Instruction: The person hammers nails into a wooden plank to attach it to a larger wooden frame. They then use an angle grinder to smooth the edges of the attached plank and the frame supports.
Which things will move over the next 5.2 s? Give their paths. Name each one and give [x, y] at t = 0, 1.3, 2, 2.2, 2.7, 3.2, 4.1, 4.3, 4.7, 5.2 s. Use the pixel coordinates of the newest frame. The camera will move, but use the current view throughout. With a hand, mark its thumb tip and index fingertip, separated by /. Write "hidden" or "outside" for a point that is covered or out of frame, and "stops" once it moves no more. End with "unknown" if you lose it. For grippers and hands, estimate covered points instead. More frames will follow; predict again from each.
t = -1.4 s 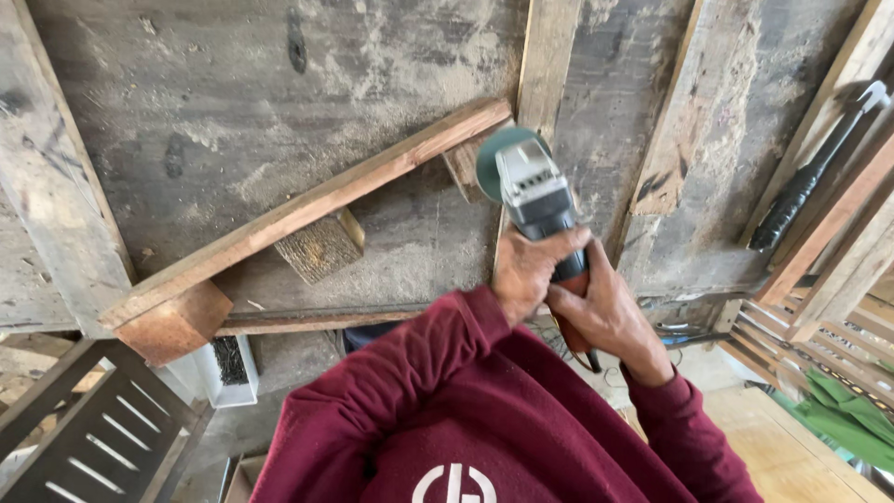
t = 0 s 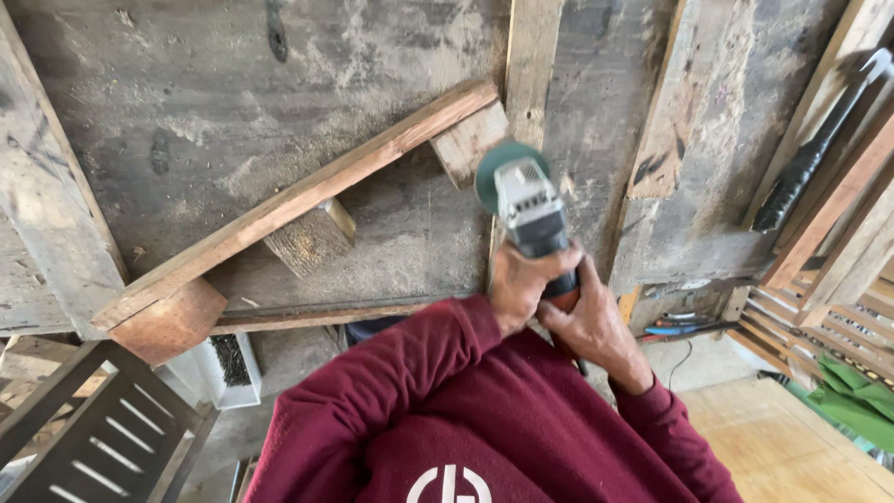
angle grinder with green disc: [538, 231] [546, 233] [548, 233] [552, 235] [544, 221] [524, 224] [504, 248] [498, 235] [506, 245] [531, 243]
left hand: [574, 255]/[567, 241] [585, 251]/[569, 236] [579, 261]/[572, 243] [582, 262]/[572, 242] [576, 248]/[568, 230] [568, 236]/[561, 222] [541, 261]/[534, 252] [535, 256]/[533, 247] [548, 266]/[536, 246] [567, 274]/[553, 256]
right hand: [540, 301]/[573, 235] [547, 302]/[565, 255] [544, 299]/[580, 234] [544, 301]/[582, 235] [542, 292]/[579, 223] [540, 291]/[568, 215] [513, 317]/[532, 250] [515, 310]/[535, 254] [523, 318]/[541, 258] [530, 321]/[547, 271]

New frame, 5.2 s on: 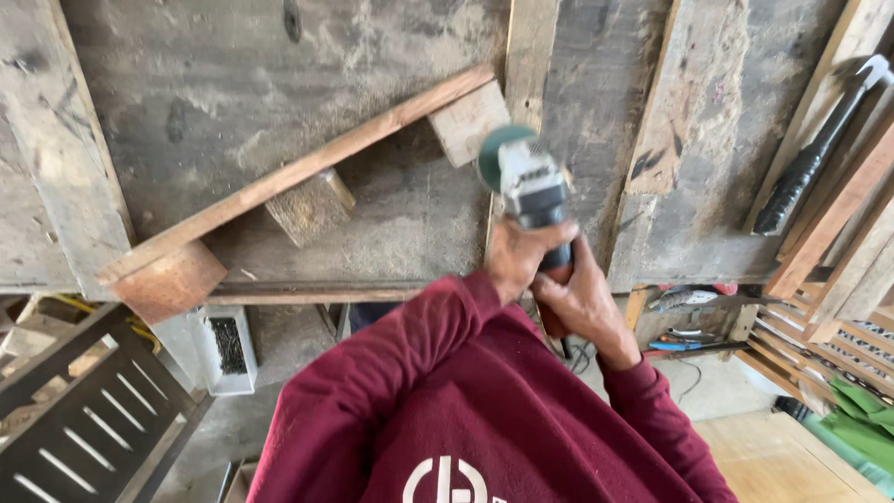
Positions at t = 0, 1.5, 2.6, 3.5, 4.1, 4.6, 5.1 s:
angle grinder with green disc: [539, 205] [375, 250] [335, 275] [341, 298] [329, 298] [363, 284] [372, 284]
left hand: [573, 233]/[560, 220] [402, 270]/[401, 258] [362, 303]/[366, 289] [360, 310]/[366, 295] [349, 312]/[350, 294] [384, 314]/[387, 299] [395, 300]/[395, 285]
right hand: [535, 280]/[554, 238] [396, 320]/[416, 262] [373, 354]/[386, 277] [360, 360]/[382, 285] [353, 361]/[376, 280] [384, 354]/[414, 280] [387, 353]/[414, 288]

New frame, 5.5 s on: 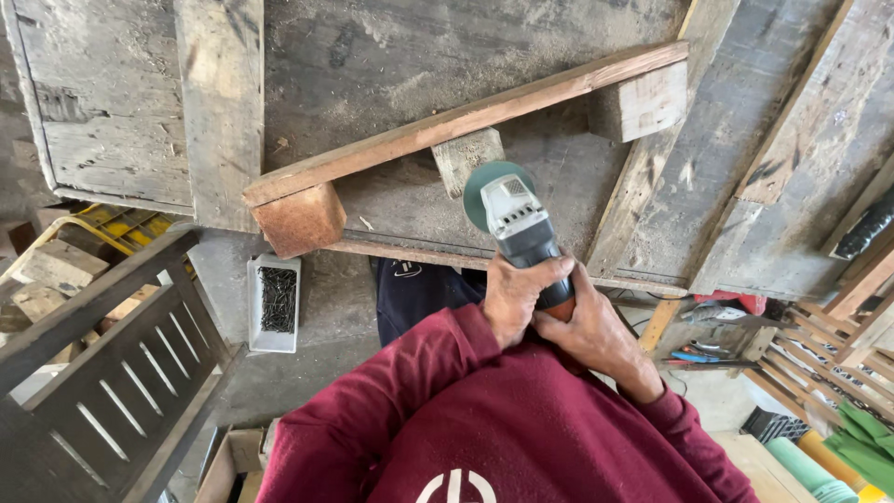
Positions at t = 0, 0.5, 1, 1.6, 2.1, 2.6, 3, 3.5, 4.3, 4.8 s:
angle grinder with green disc: [528, 243] [519, 223] [538, 233] [551, 252] [523, 272] [556, 262] [541, 258] [541, 247] [539, 217] [621, 195]
left hand: [564, 252]/[555, 241] [557, 254]/[553, 248] [575, 256]/[565, 246] [590, 275]/[583, 263] [561, 287]/[547, 267] [596, 282]/[586, 263] [577, 277]/[569, 261] [579, 267]/[570, 248] [582, 238]/[573, 223] [665, 224]/[651, 207]
right hand: [534, 308]/[559, 253] [532, 308]/[552, 253] [539, 307]/[563, 260] [563, 324]/[581, 251] [542, 340]/[553, 261] [566, 324]/[584, 255] [552, 325]/[571, 252] [549, 316]/[564, 243] [559, 292]/[572, 214] [618, 273]/[641, 224]

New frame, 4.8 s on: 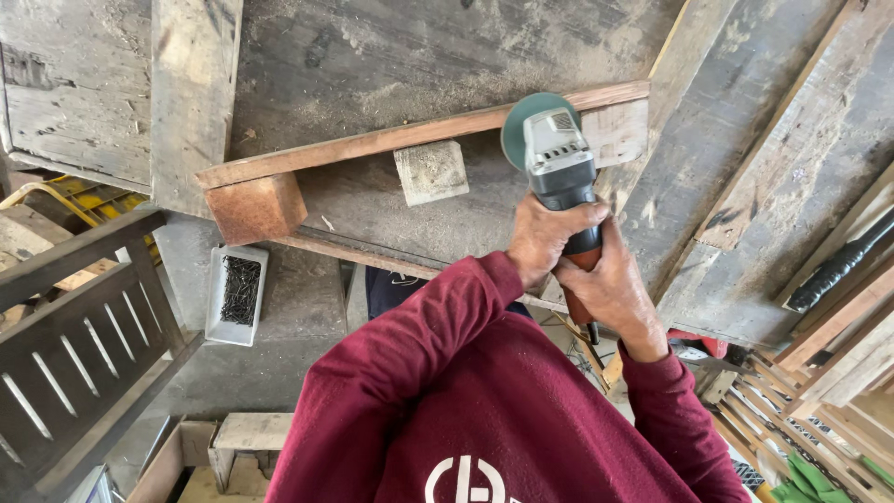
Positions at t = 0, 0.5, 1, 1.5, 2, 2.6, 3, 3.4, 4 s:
angle grinder with green disc: [564, 182] [560, 165] [423, 200] [286, 234] [327, 238] [440, 213] [383, 246] [315, 262] [333, 254]
left hand: [602, 211]/[592, 197] [597, 196]/[589, 181] [456, 219]/[458, 205] [316, 246]/[322, 230] [356, 252]/[359, 233] [467, 236]/[467, 223] [414, 267]/[413, 248] [340, 279]/[343, 265] [351, 284]/[353, 268]
right hand: [556, 261]/[584, 215] [552, 248]/[578, 204] [441, 278]/[457, 198] [322, 308]/[324, 224] [352, 311]/[363, 231] [448, 287]/[470, 229] [408, 320]/[421, 244] [354, 335]/[356, 261] [372, 332]/[385, 263]

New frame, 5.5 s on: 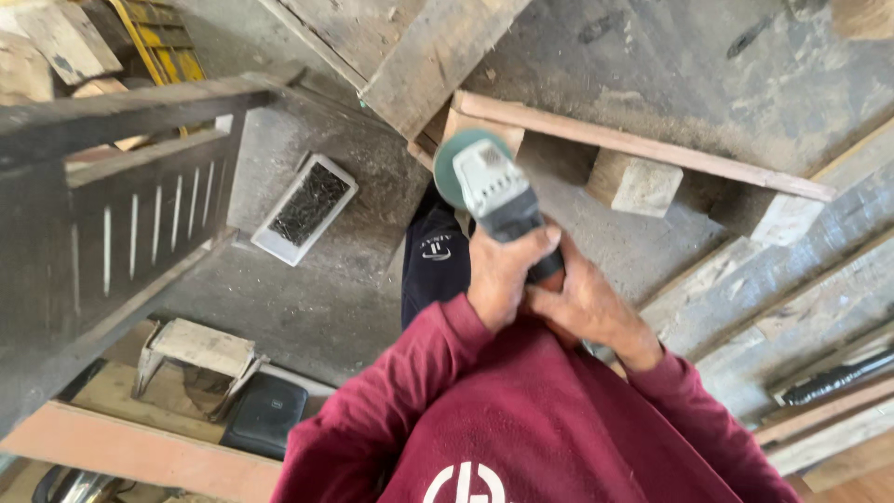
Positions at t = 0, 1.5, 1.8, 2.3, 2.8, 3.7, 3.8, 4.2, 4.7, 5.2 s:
angle grinder with green disc: [508, 215] [483, 238] [485, 232] [517, 239] [516, 230] [533, 231] [513, 229] [600, 258] [664, 273] [654, 261]
left hand: [551, 237]/[538, 217] [520, 246]/[512, 228] [523, 245]/[510, 225] [552, 259]/[534, 235] [554, 253]/[543, 230] [572, 257]/[560, 235] [556, 252]/[546, 236] [633, 286]/[621, 265] [696, 308]/[686, 293] [688, 301]/[679, 290]
right hand: [524, 298]/[540, 227] [507, 307]/[515, 222] [512, 306]/[518, 224] [531, 315]/[548, 238] [526, 308]/[548, 225] [540, 310]/[569, 227] [532, 310]/[557, 226] [593, 328]/[631, 259] [637, 338]/[664, 301] [636, 339]/[667, 294]

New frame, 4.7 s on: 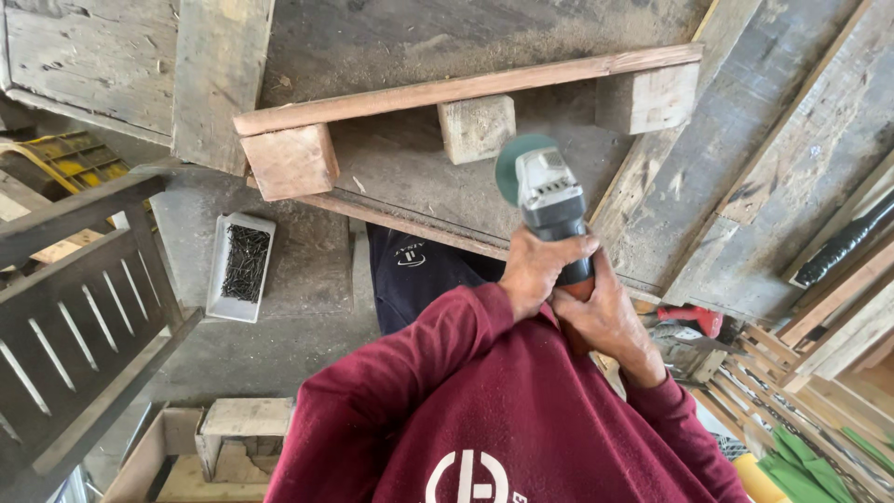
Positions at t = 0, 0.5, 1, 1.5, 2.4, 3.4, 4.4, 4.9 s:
angle grinder with green disc: [556, 218] [539, 210] [509, 227] [534, 207] [655, 221] [669, 197] [651, 206] [646, 197]
wooden plank with three blocks: [474, 85] [474, 85] [474, 85] [474, 85] [460, 30] [412, 13] [454, 126] [486, 95]
left hand: [591, 243]/[583, 230] [578, 240]/[574, 230] [544, 260]/[532, 228] [492, 217]/[495, 196] [534, 17]/[504, 11] [302, 22]/outside [384, 149]/[388, 131] [413, 102]/[431, 86]
right hand: [552, 292]/[575, 244] [549, 293]/[571, 237] [504, 303]/[530, 244] [500, 245]/[536, 200] [618, 234]/[640, 219] [639, 216]/[658, 201] [621, 220]/[642, 202] [613, 211]/[638, 181]

